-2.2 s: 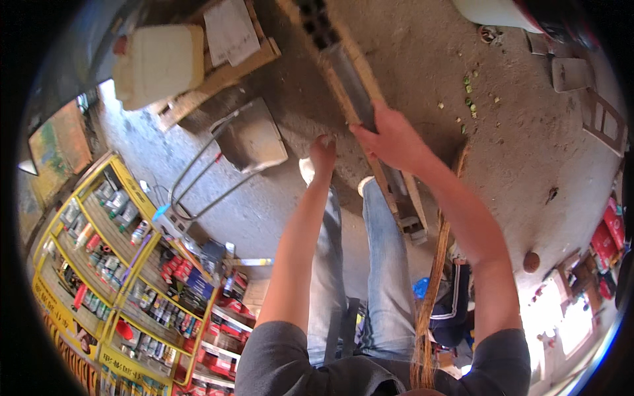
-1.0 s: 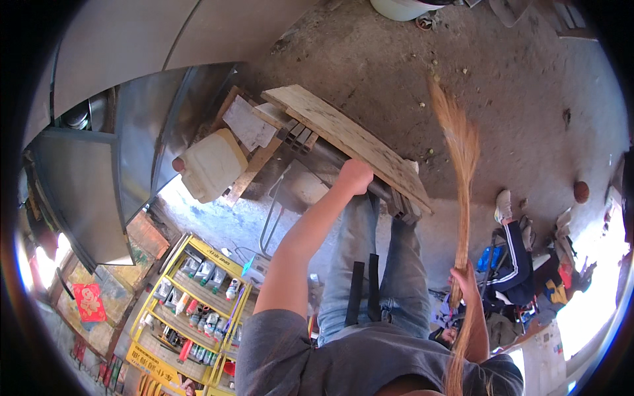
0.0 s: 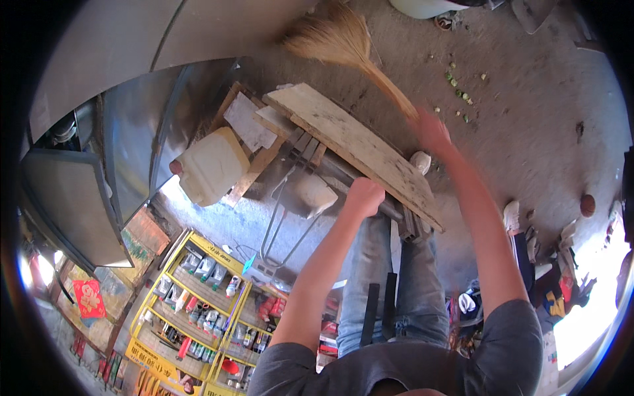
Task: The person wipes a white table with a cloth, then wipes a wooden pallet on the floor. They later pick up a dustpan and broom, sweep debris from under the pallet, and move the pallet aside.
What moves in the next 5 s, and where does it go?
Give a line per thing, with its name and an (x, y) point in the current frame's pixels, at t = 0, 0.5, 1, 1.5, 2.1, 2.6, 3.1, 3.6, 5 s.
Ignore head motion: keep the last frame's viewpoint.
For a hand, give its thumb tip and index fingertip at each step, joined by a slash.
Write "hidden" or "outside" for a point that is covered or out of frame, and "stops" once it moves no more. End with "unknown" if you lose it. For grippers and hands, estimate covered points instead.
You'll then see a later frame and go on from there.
straw broom: (365, 63) (373, 66) (443, 138) (395, 94) (506, 190) (499, 171) (476, 153) (461, 131) (461, 177)
folded wooden table with metal legs: (355, 151) (356, 148) (360, 148) (359, 151) (355, 142) (320, 87) (306, 45) (298, 26) (267, 98)
left hand: (369, 202)/(371, 203) (373, 196)/(375, 197) (375, 194)/(378, 194) (372, 193)/(373, 190) (329, 173)/(328, 164) (317, 119)/(311, 108) (290, 72)/(280, 69) (281, 41)/(270, 44) unknown
right hand: (409, 121)/(416, 109) (417, 138)/(427, 119) (465, 232)/(478, 212) (440, 155)/(448, 138) (497, 266)/(503, 254) (469, 254)/(468, 255) (446, 262)/(448, 260) (439, 267)/(443, 261) (468, 240)/(469, 239)

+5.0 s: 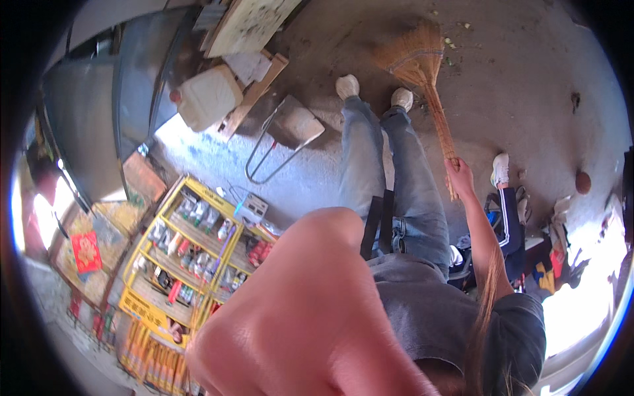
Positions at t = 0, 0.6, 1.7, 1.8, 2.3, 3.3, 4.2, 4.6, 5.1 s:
straw broom: (430, 89) (331, 104) (372, 92) (372, 87) (333, 40) (328, 64) (339, 121) (286, 161) (343, 108)
long-handled metal dustpan: (292, 126) (292, 126) (292, 126) (292, 126) (292, 126) (292, 126) (291, 147) (303, 183) (301, 192)
left hand: outside/(312, 390) (241, 349)/(253, 349) (289, 235)/(291, 240) (292, 233)/(294, 238) (318, 221)/(318, 227) (330, 213)/(327, 219) (280, 197)/(281, 201) (294, 230)/(300, 230) (300, 229)/(305, 228)
right hand: (446, 160)/(448, 162) (395, 143)/(402, 131) (455, 124)/(457, 104) (456, 113)/(455, 92) (403, 33)/(400, 16) (400, 69)/(418, 73) (417, 179)/(427, 185) (335, 168)/(346, 156) (394, 138)/(413, 134)

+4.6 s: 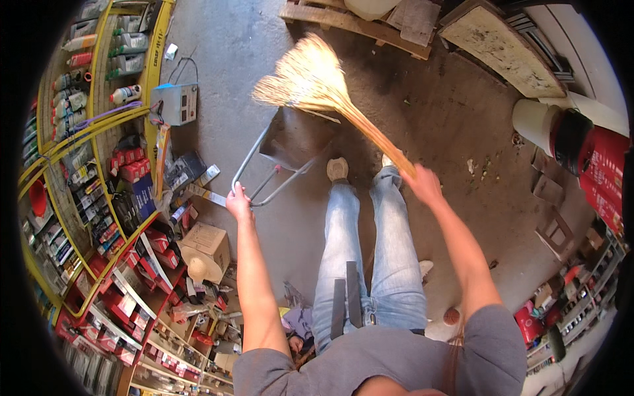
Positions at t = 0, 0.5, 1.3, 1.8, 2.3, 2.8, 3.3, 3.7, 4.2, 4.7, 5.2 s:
straw broom: (346, 107) (428, 137) (441, 174) (451, 177) (445, 167) (444, 160) (446, 196) (454, 199) (442, 191) (436, 179) (428, 178)
long-handled metal dustpan: (295, 141) (279, 147) (273, 143) stops
white plastic jerrycan with red cap: (371, 8) (371, 8) (371, 8) (371, 8) (371, 8) outside (440, 71) (469, 113) (477, 111) stops
wooden pallet: (359, 23) (359, 23) (359, 23) (359, 23) (359, 23) (359, 23) (359, 23) (359, 23) (359, 23) (359, 23) (346, 17)
left hand: (237, 181)/(243, 187) (234, 184)/(239, 189) (239, 190)/(224, 190) (338, 75)/(332, 63) outside (386, 1)/(377, 1) (452, 80)/(442, 75) (474, 127)/(470, 120) (474, 119)/(480, 112) (372, 46)/(358, 40) (382, 33)/(366, 17)
right hand: (403, 172)/(415, 174) (451, 199)/(460, 209) (444, 233)/(448, 245) (424, 240)/(421, 244) (408, 221)/(406, 228) (402, 206)/(399, 212) (398, 246)/(398, 252) (409, 235)/(404, 239) (401, 227)/(398, 231) (388, 203)/(385, 208) (375, 204)/(374, 207)

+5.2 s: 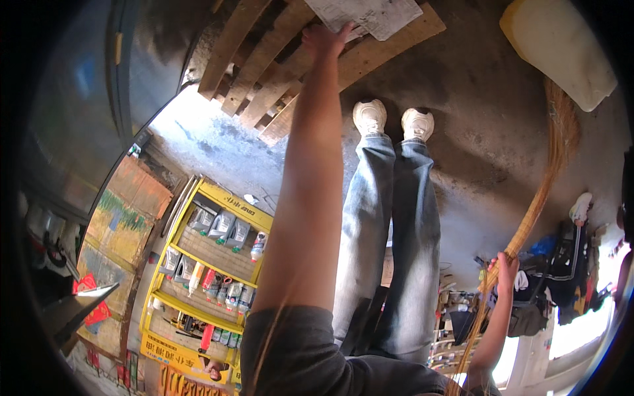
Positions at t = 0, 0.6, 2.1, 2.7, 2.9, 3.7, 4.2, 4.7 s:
straw broom: (551, 173) (553, 176) (257, 138) (360, 141) (422, 179) (270, 52) (381, 132) (267, 73)
wooden pallet: (307, 61) (309, 67) (264, 188) (250, 195) (248, 198) (240, 204) (252, 198) (242, 212)
left hand: (354, 29)/(317, 30) (337, 72)/(320, 63) (263, 207)/(262, 192) (254, 211)/(254, 196) (252, 211)/(252, 197) (247, 219)/(246, 206) (255, 212)/(253, 199) (248, 229)/(246, 217)
right hand: (500, 253)/(500, 255) (500, 257)/(501, 258) (346, 196)/(362, 184) (409, 220)/(427, 218) (436, 274)/(453, 271) (351, 96)/(372, 85) (404, 232)/(418, 231) (355, 100)/(373, 85)

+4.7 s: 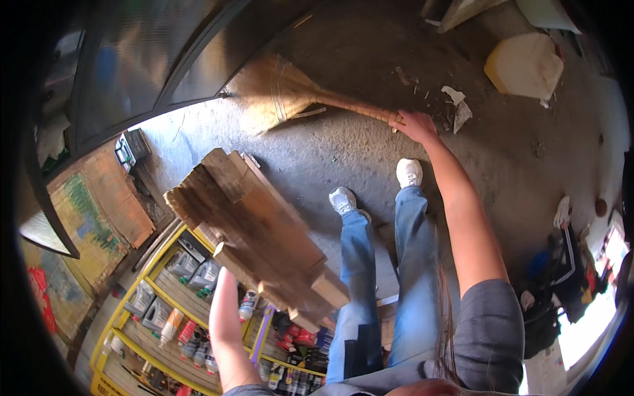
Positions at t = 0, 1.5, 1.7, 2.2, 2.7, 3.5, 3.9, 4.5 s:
straw broom: (317, 95) (398, 79) (421, 98) (453, 176) (383, 128) (448, 206) (342, 166) (519, 206)
wooden pallet: (260, 238) (299, 203) (296, 205) (295, 204) (270, 208) (291, 198) (260, 223) (293, 206)
left hand: (262, 260)/(259, 248) (285, 241)/(280, 222) (284, 241)/(280, 223) (280, 236)/(277, 219) (268, 233)/(267, 221) (281, 229)/(279, 219) (259, 245)/(257, 232) (281, 236)/(281, 222)
right hand: (392, 124)/(403, 116) (415, 170)/(424, 178) (437, 166)/(443, 180) (455, 270)/(459, 278) (427, 190)/(438, 189) (475, 285)/(485, 285) (404, 206)/(417, 199) (535, 286)/(544, 290)

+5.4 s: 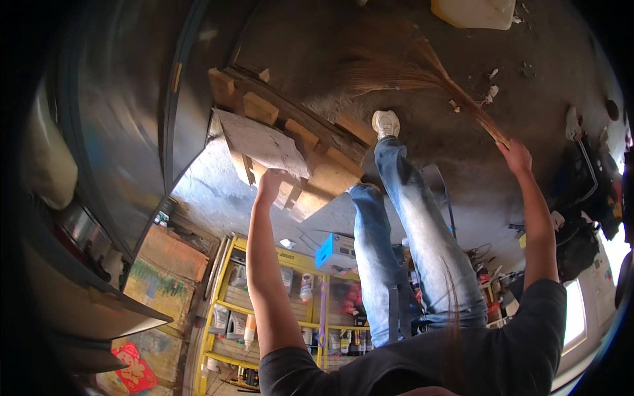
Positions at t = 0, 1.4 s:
straw broom: (446, 83) (486, 159)
wooden pallet: (292, 148) (302, 94)
left hand: (284, 172)/(284, 170) (306, 78)/(313, 66)
right hand: (498, 143)/(508, 144) (500, 234)/(502, 239)

